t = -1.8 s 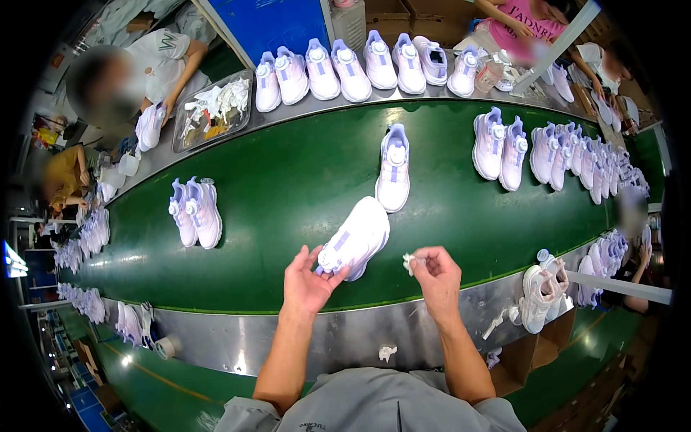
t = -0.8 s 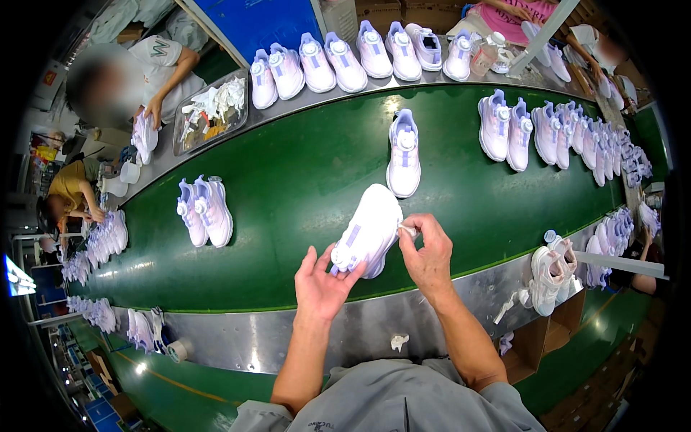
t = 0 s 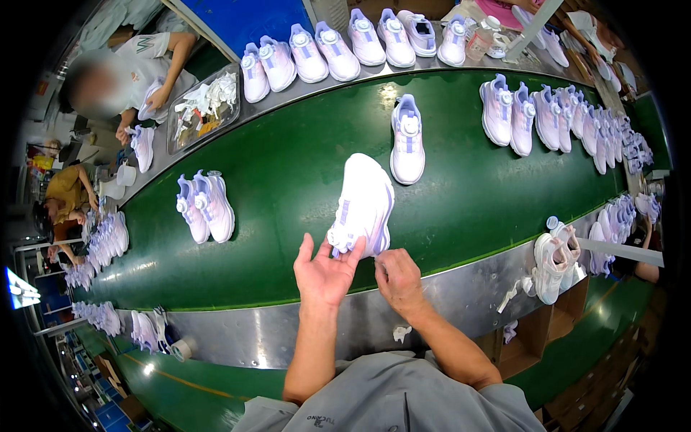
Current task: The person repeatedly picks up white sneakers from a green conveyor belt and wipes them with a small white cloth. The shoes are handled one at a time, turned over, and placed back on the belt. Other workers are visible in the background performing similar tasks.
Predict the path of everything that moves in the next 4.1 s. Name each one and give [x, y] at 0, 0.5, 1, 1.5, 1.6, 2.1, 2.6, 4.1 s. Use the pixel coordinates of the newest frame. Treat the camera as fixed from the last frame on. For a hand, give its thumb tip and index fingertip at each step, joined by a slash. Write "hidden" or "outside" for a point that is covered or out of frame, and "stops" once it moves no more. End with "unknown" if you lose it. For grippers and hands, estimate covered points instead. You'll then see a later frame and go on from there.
white and lavender sneaker: [363, 207] [362, 208] [359, 204] [383, 172] [373, 148] [400, 131] stops
white and lavender sneaker: [217, 207] [217, 207] [217, 207] [217, 207] [217, 207] [217, 207] [217, 207] [235, 203]
small white wiping cloth: [378, 257] [386, 233] [379, 254] [388, 285] [399, 288] [412, 289] [415, 276] [403, 294]
left hand: [306, 234]/[336, 229] [303, 234]/[333, 229] [302, 231]/[333, 225] [325, 125]/[344, 144] [383, 101]/[371, 122] [421, 102]/[406, 106] [409, 282]/[411, 257] [257, 157]/[257, 179]
right hand: [381, 264]/[381, 261] [386, 236]/[392, 231] [382, 258]/[384, 254] [386, 288]/[390, 282] [398, 291]/[402, 285] [411, 290]/[414, 283] [424, 274]/[422, 263] [406, 291]/[406, 292]

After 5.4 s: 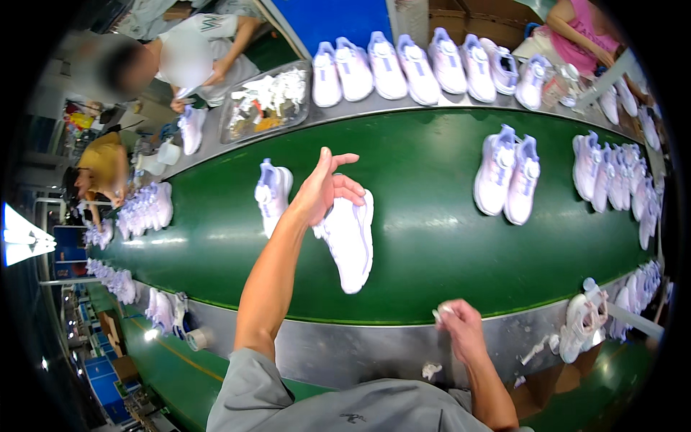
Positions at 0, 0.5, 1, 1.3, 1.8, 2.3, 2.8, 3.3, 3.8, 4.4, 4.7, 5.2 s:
white and lavender sneaker: [349, 238] [423, 277] [429, 297] [423, 300] [429, 296] [427, 292] [423, 282] [418, 263] [421, 285] [420, 271] [421, 254] [464, 195]
small white wiping cloth: [441, 313] [465, 247] [465, 253] [465, 257] [456, 269] [450, 274] [444, 297] [437, 315] [449, 249] [440, 285] [435, 318] [452, 338]
left hand: [325, 145]/[357, 160] [398, 227]/[423, 190] [443, 259]/[446, 207] [448, 267]/[449, 211] [434, 235]/[439, 200] [438, 221]/[438, 195] [407, 193]/[423, 184] [373, 168]/[398, 170] [411, 196]/[425, 187] [388, 175]/[407, 176] [400, 156]/[410, 162] [505, 115]/[476, 116]
right hand: [443, 313]/[443, 310] [461, 251]/[462, 245] [461, 258]/[460, 251] [458, 261]/[460, 255] [453, 273]/[456, 267] [449, 279]/[450, 271] [444, 299]/[445, 292] [440, 316]/[439, 311] [448, 255]/[452, 249] [441, 287]/[442, 282] [439, 324]/[439, 318] [450, 341]/[452, 336]

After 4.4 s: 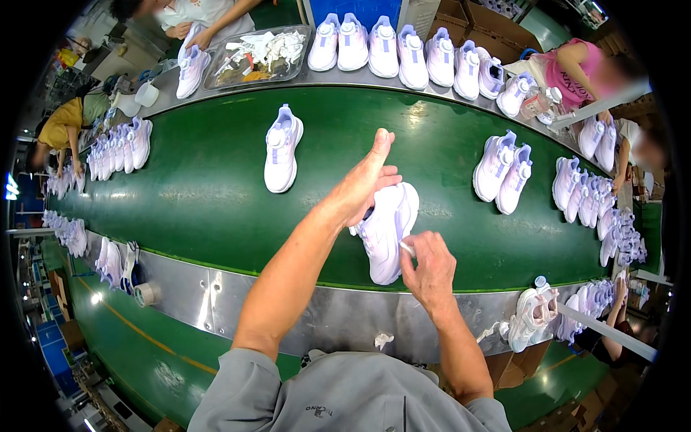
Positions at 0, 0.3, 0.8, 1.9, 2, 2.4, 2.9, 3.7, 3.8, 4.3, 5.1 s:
white and lavender sneaker: [388, 232] [391, 217] [437, 175] [478, 171] stops
white and lavender sneaker: [282, 150] [282, 150] [282, 150] [315, 150] [315, 158] [357, 184] [385, 228] [461, 245] [460, 244] [454, 242] [443, 233]
small white wiping cloth: [406, 247] [396, 283] [409, 309] [393, 312] [394, 312] [397, 310] [401, 313] [468, 243] [469, 241] [469, 233] [434, 261]
left hand: [379, 129]/[388, 142] [391, 116]/[391, 131] [486, 112]/[457, 109] [339, 115]/[309, 148] [340, 119]/[312, 153] [329, 126]/[322, 162] [361, 180]/[357, 207] [347, 208]/[390, 207] [347, 209]/[390, 209] [344, 211]/[389, 212] [341, 211]/[385, 211]
right hand: [407, 250]/[408, 244] [400, 289]/[401, 283] [407, 311]/[409, 306] [390, 315]/[392, 310] [392, 314]/[393, 310] [394, 312]/[397, 307] [399, 316]/[401, 309] [466, 247]/[468, 242] [465, 245]/[468, 239] [464, 235]/[468, 231] [431, 262]/[437, 258]

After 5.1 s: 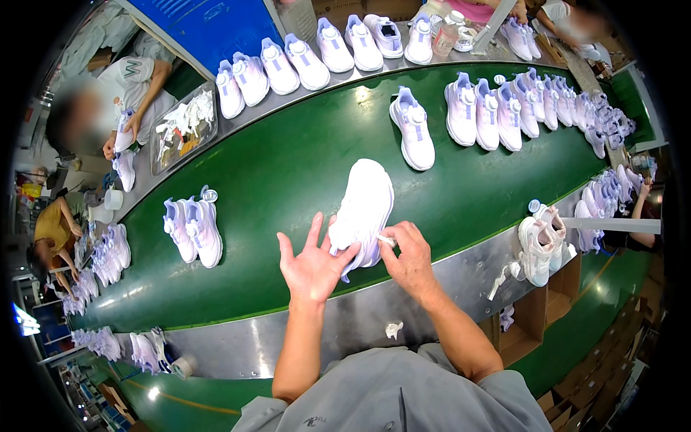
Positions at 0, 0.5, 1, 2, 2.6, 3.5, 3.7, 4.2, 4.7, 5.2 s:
white and lavender sneaker: [363, 214] [353, 207] [354, 206] [377, 150] [444, 125] stops
small white wiping cloth: [385, 240] [372, 263] [383, 234] [395, 293] [417, 297] [452, 312] [448, 315] [443, 311] [443, 306] [439, 307]
crumpled white cloth scrap: [393, 329] [393, 329] [393, 329] [393, 329] [393, 329] [392, 326] [389, 322] [405, 322] [392, 329] [399, 317]
left hand: [278, 233]/[321, 215] [270, 232]/[314, 212] [271, 231]/[315, 211] [390, 112]/[384, 110] [435, 134]/[431, 112] [391, 325]/[388, 321] [389, 315]/[391, 320] [410, 314]/[414, 314] [400, 315]/[400, 320] [399, 319]/[405, 317]
right hand: [384, 242]/[387, 236] [376, 267]/[375, 261] [383, 238]/[385, 232] [394, 296]/[396, 291] [416, 303]/[418, 298] [449, 315]/[452, 311] [444, 318]/[447, 313] [440, 317]/[441, 310] [440, 312]/[440, 303] [436, 312]/[435, 306]

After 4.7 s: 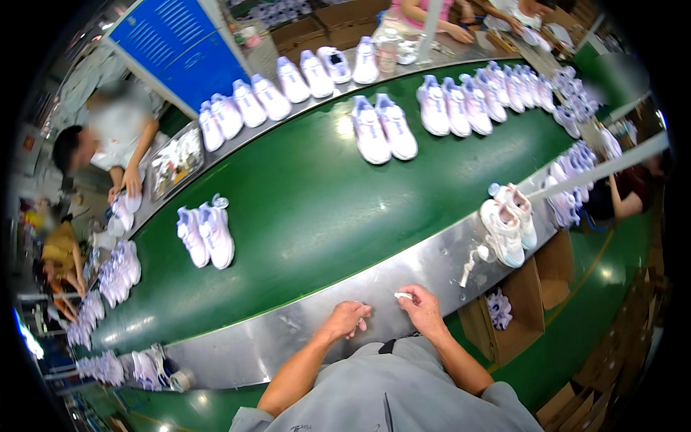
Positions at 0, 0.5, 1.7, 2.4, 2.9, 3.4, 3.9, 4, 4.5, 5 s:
crumpled white cloth scrap: [360, 323] [363, 312] [354, 300] [364, 317] [369, 323] [381, 309] [375, 317] [381, 317] [381, 320] [381, 324]
left hand: [366, 309]/[368, 315] [366, 313]/[372, 311] [354, 300]/[362, 294] [366, 315]/[368, 320] [371, 317]/[374, 321] [383, 307]/[387, 305] [378, 313]/[381, 316] [378, 314]/[380, 316] [384, 320]/[380, 321] [385, 318]/[388, 317]

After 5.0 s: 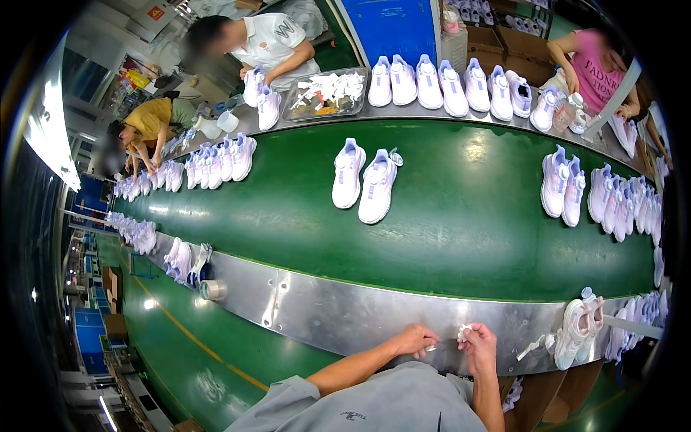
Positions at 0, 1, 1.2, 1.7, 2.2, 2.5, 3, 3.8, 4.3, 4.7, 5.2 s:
white and lavender sneaker with tag: [377, 188] [389, 199] [401, 220] [426, 262] [425, 263] [425, 262] [426, 259] [422, 254] [423, 259] [431, 239] [474, 190]
small white wiping cloth: [464, 332] [469, 313] [475, 269] [468, 234] [465, 240] [464, 244] [449, 264] [435, 291] [464, 239] [451, 277] [473, 296]
left hand: [434, 345]/[436, 345] [399, 158]/[393, 170] [407, 167]/[401, 184] [441, 226]/[429, 233] [445, 235]/[433, 237] [443, 224]/[430, 232] [438, 207]/[430, 226] [429, 198]/[425, 218] [438, 212]/[429, 227] [443, 193]/[432, 204] [504, 160]/[487, 160]
right hand: [466, 330]/[466, 328] [470, 312]/[470, 310] [475, 269]/[474, 266] [465, 234]/[467, 231] [462, 243]/[464, 240] [459, 246]/[463, 242] [446, 267]/[449, 262] [434, 295]/[436, 288] [461, 240]/[464, 237] [447, 280]/[449, 276] [468, 298]/[471, 297]

